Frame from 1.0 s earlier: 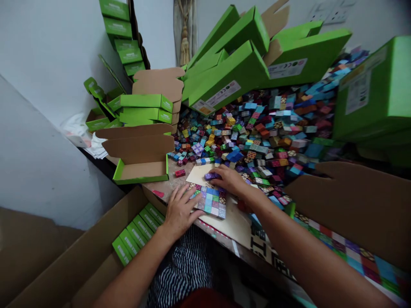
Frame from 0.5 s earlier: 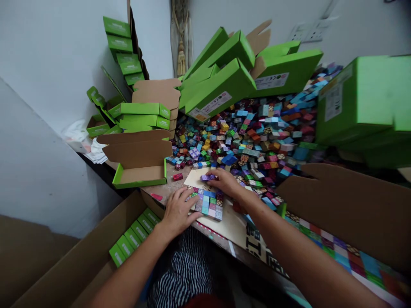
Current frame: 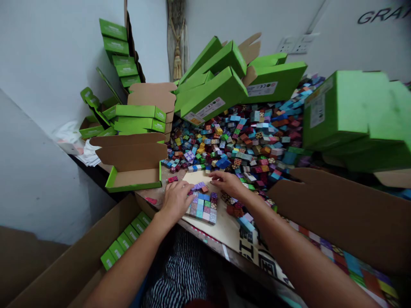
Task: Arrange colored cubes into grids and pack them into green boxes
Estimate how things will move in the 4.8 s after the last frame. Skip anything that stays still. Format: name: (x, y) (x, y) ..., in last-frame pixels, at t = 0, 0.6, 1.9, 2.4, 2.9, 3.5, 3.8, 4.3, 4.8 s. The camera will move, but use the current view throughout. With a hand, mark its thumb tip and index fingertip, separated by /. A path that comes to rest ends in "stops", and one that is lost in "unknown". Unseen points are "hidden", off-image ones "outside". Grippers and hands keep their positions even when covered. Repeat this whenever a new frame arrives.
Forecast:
grid of colored cubes: (200, 207) (197, 205) (197, 205) (196, 202) (196, 203) (195, 201) (196, 203) (199, 207) (196, 207)
red cube pair: (172, 180) (172, 180) (178, 177) (187, 186) stops
blue cube: hidden hidden (208, 174) (208, 174) (208, 174) (206, 177) (224, 191) (219, 223) (218, 225)
left hand: (194, 195)/(194, 187) (198, 172)/(199, 169) (179, 178)/(179, 178) (192, 203)/(194, 181) (192, 219)/(197, 188) (212, 234)/(217, 222) (217, 230)/(218, 211) (216, 235)/(219, 200) (217, 236)/(219, 202)
right hand: (210, 183)/(205, 178) (230, 178)/(226, 172) (227, 200)/(218, 193) (206, 216)/(205, 188) (201, 224)/(195, 186) (207, 178)/(203, 174) (228, 194)/(220, 188) (227, 227)/(212, 212) (216, 189)/(209, 181)

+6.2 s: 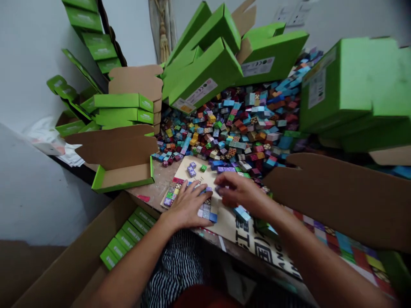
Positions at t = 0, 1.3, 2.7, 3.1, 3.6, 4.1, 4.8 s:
left hand: (212, 226)/(213, 193) (216, 227)/(217, 203) (221, 232)/(218, 203) (204, 225)/(204, 199) (213, 228)/(214, 208) (222, 233)/(221, 203) (219, 234)/(219, 203)
right hand: (219, 188)/(215, 184) (221, 199)/(215, 197) (215, 193)/(205, 190) (219, 193)/(202, 186) (222, 193)/(205, 185) (216, 183)/(208, 179) (232, 188)/(228, 179)

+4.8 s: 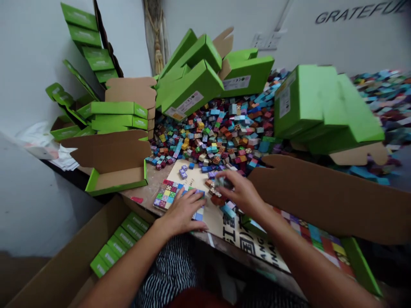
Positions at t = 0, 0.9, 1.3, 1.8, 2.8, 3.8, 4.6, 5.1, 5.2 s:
left hand: (207, 231)/(208, 202) (205, 229)/(208, 210) (204, 229)/(208, 210) (204, 230)/(208, 210) (204, 228)/(207, 209) (204, 229)/(206, 204) (204, 229)/(207, 208) (196, 225)/(201, 196) (180, 215)/(185, 181)
right hand: (218, 187)/(215, 179) (218, 220)/(211, 218) (230, 164)/(226, 156) (210, 180)/(209, 174) (209, 198)/(208, 190) (214, 198)/(205, 193) (213, 188)/(208, 188) (207, 204)/(203, 185) (206, 222)/(201, 189)

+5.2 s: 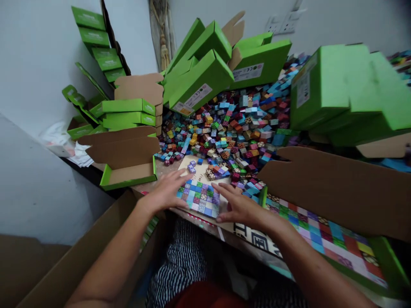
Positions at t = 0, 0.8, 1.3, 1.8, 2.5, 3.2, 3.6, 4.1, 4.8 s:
grid of colored cubes: (194, 197) (233, 205) (324, 232) (319, 229) (314, 228) stops
teal and patterned cube strip: hidden hidden hidden hidden hidden hidden hidden (223, 205) (229, 196)
left hand: (189, 209)/(193, 176) (201, 208)/(222, 179) (297, 241)/(308, 200) (293, 249)/(300, 209) (262, 230)/(274, 208) (234, 193)/(238, 188) (211, 194)/(213, 189) (216, 212)/(219, 204) (217, 220)/(219, 202)
right hand: (215, 217)/(209, 184) (257, 240)/(245, 197) (358, 266)/(335, 225) (353, 260)/(346, 233) (379, 285)/(399, 253) (243, 200)/(239, 186) (224, 213)/(213, 179) (228, 212)/(220, 199) (234, 204)/(227, 186)

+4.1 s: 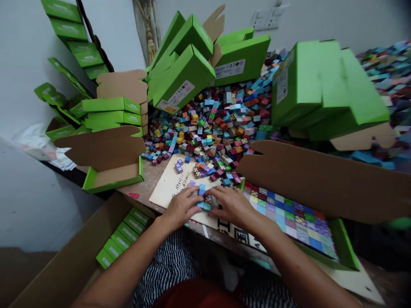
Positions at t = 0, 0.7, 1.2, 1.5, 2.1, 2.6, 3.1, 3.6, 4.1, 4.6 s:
grid of colored cubes: (288, 219) (288, 219) (287, 215) (279, 212) (280, 213) (282, 213) (287, 216) (290, 220) stops
blue and red cube strip: (202, 192) (201, 201) (205, 201) (205, 201) (205, 201) (205, 201) (205, 201) (202, 196) (204, 201) (212, 196)
teal and patterned cube strip: (208, 202) (214, 193) (349, 226) (355, 250) (347, 248) (343, 254) (338, 253) hidden hidden hidden
blue cube pair: hidden hidden hidden hidden hidden hidden hidden hidden (231, 204) (331, 221)
left hand: (202, 209)/(205, 201) (202, 217)/(205, 199) (292, 256)/(301, 243) (326, 262)/(342, 264) (319, 257)/(363, 264) (335, 268)/(345, 260) (317, 258)/(325, 251) (205, 201)/(200, 191) (210, 204)/(213, 197) (319, 259)/(329, 252)
right hand: (213, 208)/(206, 196) (219, 200)/(212, 183) (350, 241)/(339, 207) (372, 269)/(337, 228) (372, 269)/(330, 229) (358, 270)/(330, 239) (332, 261)/(329, 234) (257, 207)/(244, 198) (242, 208)/(234, 203) (326, 223)/(326, 213)

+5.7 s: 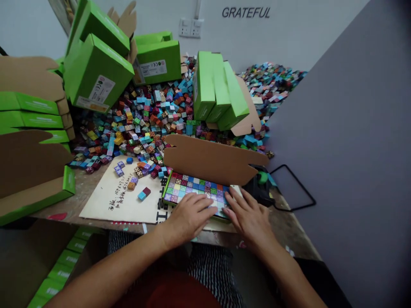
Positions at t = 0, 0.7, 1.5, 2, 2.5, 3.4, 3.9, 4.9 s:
green Module World box: (203, 191) (201, 190) (202, 196) (201, 197) (200, 208) (193, 204) (193, 198) (191, 198)
left hand: (210, 218)/(218, 210) (163, 161)/(157, 148) (166, 183)/(168, 169) (161, 186)/(169, 170) (159, 206)/(168, 193) (157, 210)/(166, 201) (161, 187)/(160, 183) (227, 222)/(225, 199)
right hand: (227, 206)/(224, 194) (247, 178)/(253, 167) unknown

